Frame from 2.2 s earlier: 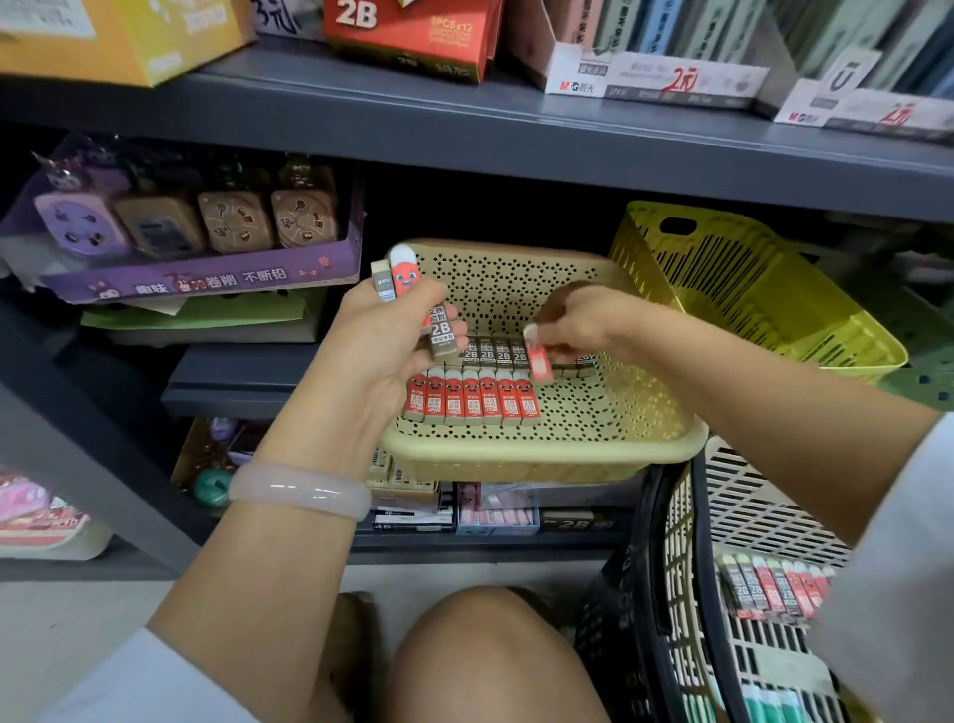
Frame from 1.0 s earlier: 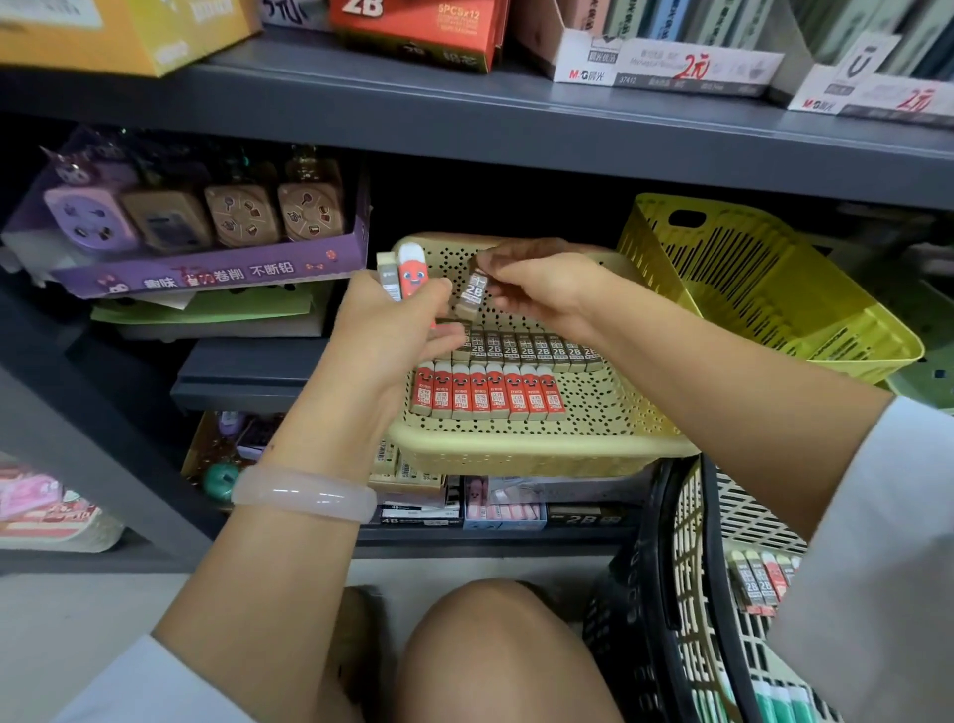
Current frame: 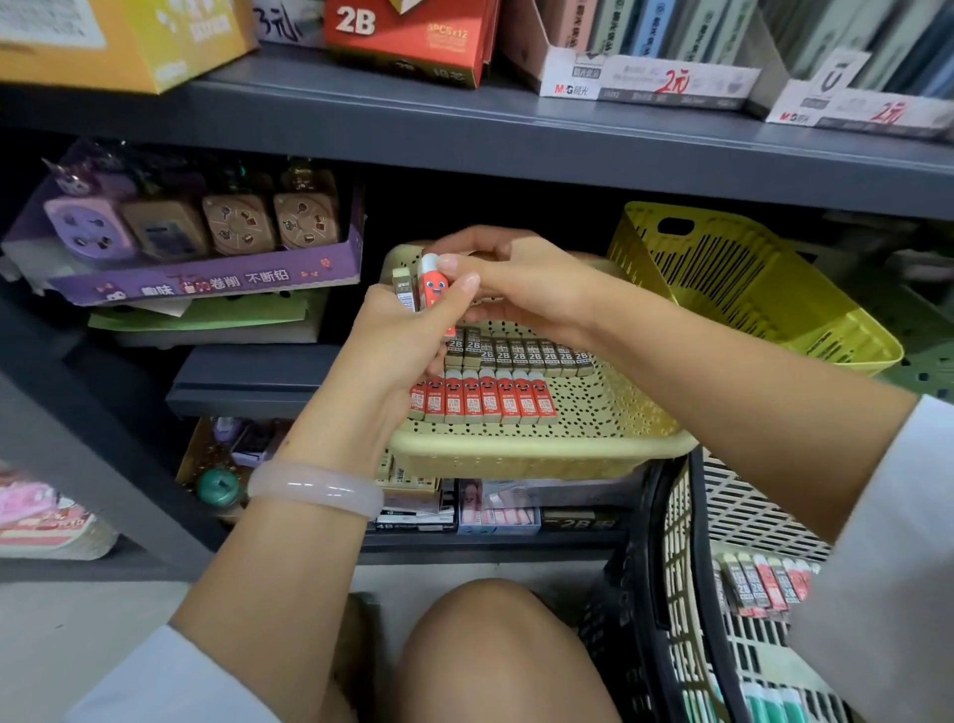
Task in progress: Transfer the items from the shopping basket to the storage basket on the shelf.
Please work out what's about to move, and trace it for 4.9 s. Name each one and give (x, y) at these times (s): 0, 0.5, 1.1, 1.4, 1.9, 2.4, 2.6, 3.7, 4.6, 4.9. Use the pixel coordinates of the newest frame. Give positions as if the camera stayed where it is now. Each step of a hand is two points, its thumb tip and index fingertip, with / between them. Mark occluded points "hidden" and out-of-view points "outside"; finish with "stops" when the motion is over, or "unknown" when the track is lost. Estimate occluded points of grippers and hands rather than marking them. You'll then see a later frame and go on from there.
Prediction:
red eraser: (434, 285) (501, 291) (559, 393) stops
grey 2B eraser: hidden (445, 297) (464, 301) (462, 301) (464, 303) (471, 297) (494, 328) (487, 348) stops
red eraser: hidden hidden (447, 290) (444, 292) (447, 293) (433, 293) (425, 287) (577, 391) stops
grey 2B eraser: (404, 289) (415, 288) (432, 296) (429, 297) (432, 300) (413, 294) (399, 289) (446, 309) (467, 341) (476, 340)
left hand: (471, 267)/(455, 297) (440, 262)/(450, 289) (472, 287)/(463, 295) (470, 287)/(467, 298) (470, 291)/(468, 298) (457, 279)/(453, 297) (423, 287)/(426, 283) (470, 294)/(471, 324) (479, 314)/(481, 323) (484, 321)/(466, 314)
right hand: (431, 263)/(423, 262) (499, 272)/(500, 262) (561, 374)/(556, 373) (553, 386)/(553, 375) (554, 426)/(549, 378) (472, 280)/(472, 276) (491, 301)/(490, 303) (575, 364)/(575, 358) (574, 407)/(560, 357) (478, 312)/(467, 314)

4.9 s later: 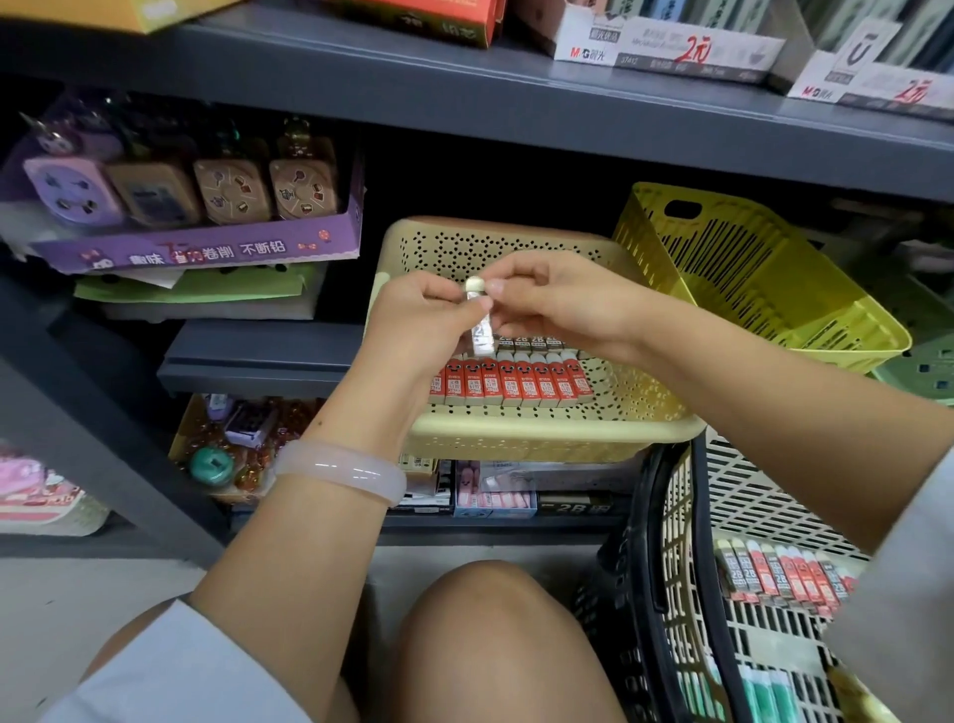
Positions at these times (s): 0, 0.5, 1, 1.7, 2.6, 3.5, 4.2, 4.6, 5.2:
grey 2B eraser: (480, 319) (509, 325) hidden hidden hidden hidden hidden hidden hidden
grey 2B eraser: hidden hidden hidden hidden hidden hidden (870, 502) (704, 308) (525, 324)
red eraser: hidden hidden hidden hidden hidden hidden hidden (694, 368) (486, 288)
grey 2B eraser: hidden hidden hidden hidden hidden hidden (810, 462) (639, 288) (456, 257)
red eraser: hidden hidden hidden hidden hidden hidden hidden (619, 354) (459, 311)
grey 2B eraser: hidden hidden hidden hidden hidden hidden (798, 472) (598, 292) (428, 265)
left hand: (488, 299)/(470, 291) (460, 285)/(460, 270) (614, 322)/(649, 320) (729, 547)/(715, 548) (739, 561)/(711, 558) (765, 565)/(744, 562) (874, 505)/(864, 485) (664, 325)/(665, 309) (484, 285)/(473, 269)
right hand: (482, 290)/(471, 292) (509, 309)/(507, 317) (647, 312)/(622, 313) (866, 580)/(862, 571) (821, 584)/(822, 566) (840, 563)/(831, 549) (859, 468)/(833, 462) (679, 267)/(668, 271) (513, 302)/(526, 313)

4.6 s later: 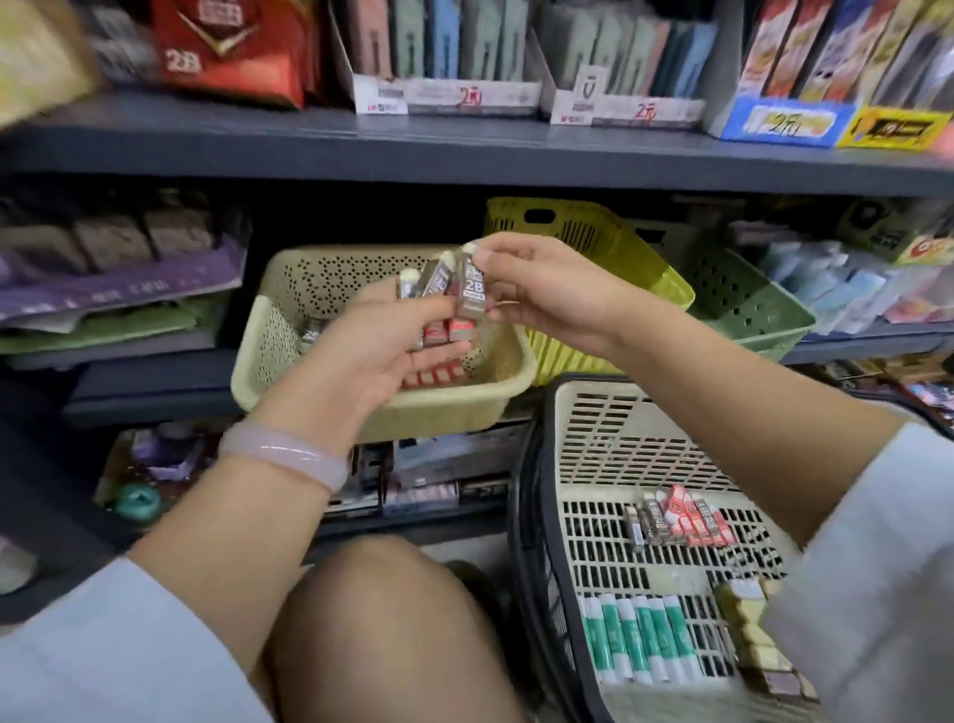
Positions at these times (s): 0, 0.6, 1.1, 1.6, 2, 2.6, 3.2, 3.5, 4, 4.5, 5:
grey 2B eraser: (471, 285) (411, 328) (408, 326) (396, 327) stops
red eraser: (464, 328) (347, 300) (350, 304) (357, 306) (469, 360) stops
grey 2B eraser: (437, 277) (303, 270) (308, 274) (311, 276) (309, 283) (307, 284) (316, 290) (327, 280) (420, 327) stops
red eraser: (435, 331) (317, 314) (322, 317) (327, 316) (327, 325) (327, 326) (327, 331) (325, 329) (328, 307) (336, 301) (302, 363)
grey 2B eraser: (408, 285) (294, 283) (299, 287) (303, 290) (303, 295) (302, 296) (310, 299) (307, 300) (311, 298) (323, 295) (255, 284)
left hand: (466, 304)/(463, 291) (344, 294)/(334, 282) (347, 296)/(340, 287) (355, 294)/(348, 288) (347, 297)/(335, 295) (345, 298)/(333, 294) (363, 309)/(355, 304) (357, 303)/(348, 302) (341, 303)/(341, 301) (353, 300)/(355, 305) (266, 256)/(272, 259)
right hand: (468, 259)/(458, 262) (399, 310)/(416, 319) (386, 350)/(405, 326) (339, 280)/(335, 284) (452, 333)/(456, 335) (466, 384)/(456, 360) (340, 285)/(338, 284) (348, 269)/(344, 263) (418, 309)/(422, 319) (338, 284)/(333, 284) (310, 338)/(309, 338)

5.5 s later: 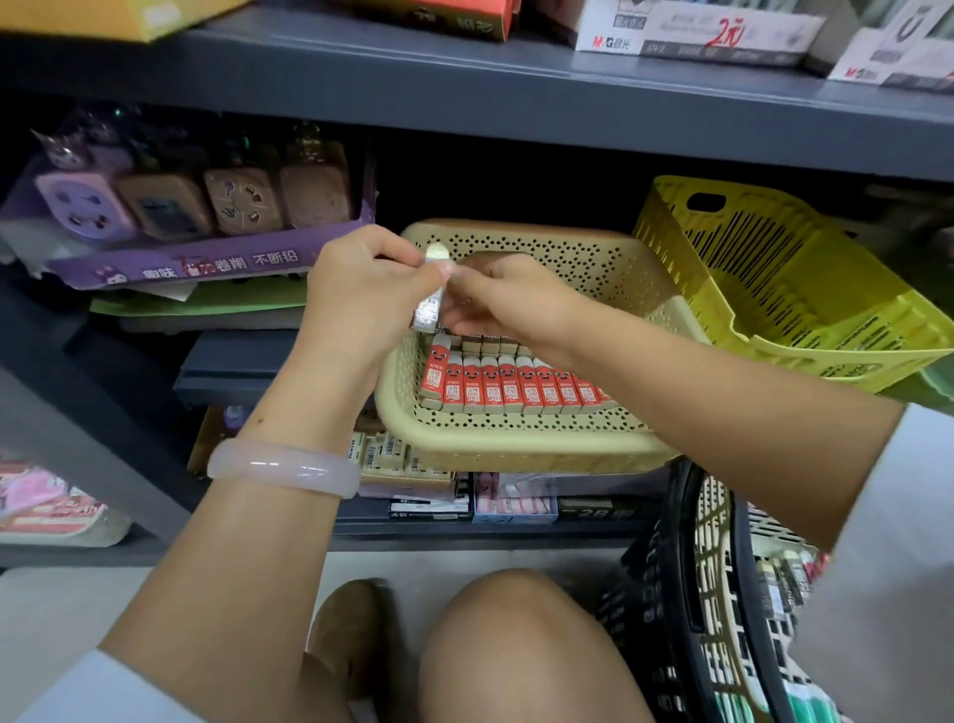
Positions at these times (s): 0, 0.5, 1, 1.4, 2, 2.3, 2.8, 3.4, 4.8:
grey 2B eraser: (431, 292) (519, 282) (574, 330) (574, 328) hidden hidden hidden hidden hidden
bunch of grey erasers: hidden hidden hidden hidden hidden hidden hidden (863, 619) (746, 547)
left hand: (452, 254)/(433, 258) (481, 252)/(480, 253) (464, 249)/(482, 252) (460, 250)/(482, 250) (437, 249)/(461, 248) (438, 250)/(464, 246) (460, 250)/(491, 248) (945, 470)/outside (781, 555)/(726, 551)
right hand: (444, 272)/(431, 289) (517, 271)/(507, 247) (578, 316)/(571, 308) (557, 350)/(556, 299) (441, 373)/(412, 351) (434, 394)/(412, 349) (453, 374)/(442, 335) (935, 542)/(905, 529) (829, 588)/(817, 576)

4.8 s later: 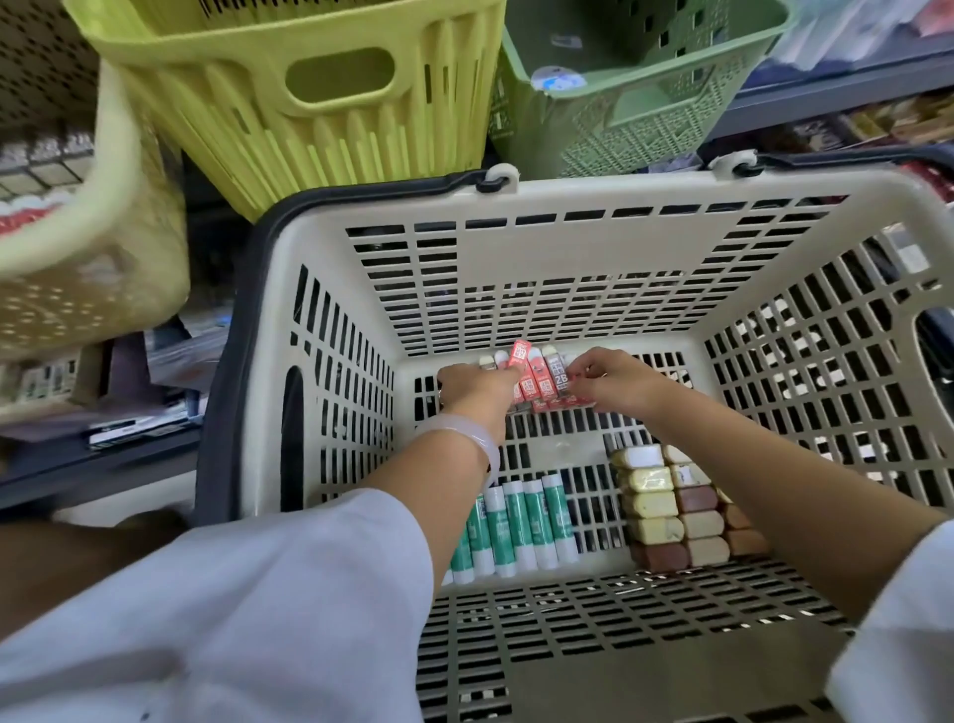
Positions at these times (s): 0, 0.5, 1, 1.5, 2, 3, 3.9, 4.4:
red eraser: (520, 365) (528, 357) (527, 354) (508, 255) hidden outside outside outside
grey 2B eraser: hidden hidden hidden (504, 344) outside outside outside outside
bunch of grey erasers: (493, 362) (491, 364) (487, 366) (481, 369) outside outside outside outside
left hand: (523, 361)/(484, 372) (549, 366)/(512, 371) (561, 368)/(536, 375) (545, 273)/(546, 299) outside outside outside outside
right hand: (565, 381)/(563, 370) (565, 383)/(563, 372) (559, 386)/(559, 374) (524, 295)/(489, 234) outside outside outside outside

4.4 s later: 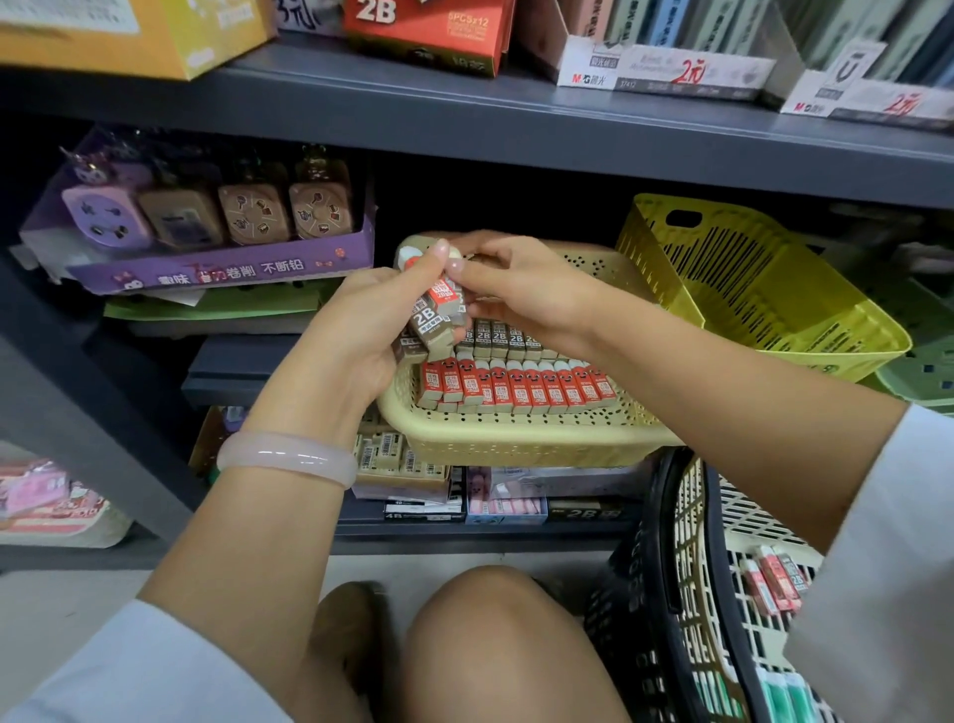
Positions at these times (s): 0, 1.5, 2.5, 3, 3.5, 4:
red eraser: (444, 295) (482, 315) (483, 378) stops
grey 2B eraser: (429, 323) (461, 330) (443, 323) (465, 319) (505, 299) (571, 305)
bunch of grey erasers: (410, 346) (439, 352) (440, 346) (440, 343) (488, 346) (462, 336)
left hand: (452, 243)/(459, 280) (474, 241)/(465, 284) (439, 226)/(422, 259) (465, 220)/(469, 283) (504, 281)/(504, 303) (475, 268)/(468, 277)
right hand: (442, 263)/(430, 259) (457, 286)/(439, 284) (468, 397)/(476, 366) (464, 267)/(439, 264) (499, 312)/(493, 274) (556, 300)/(585, 300)

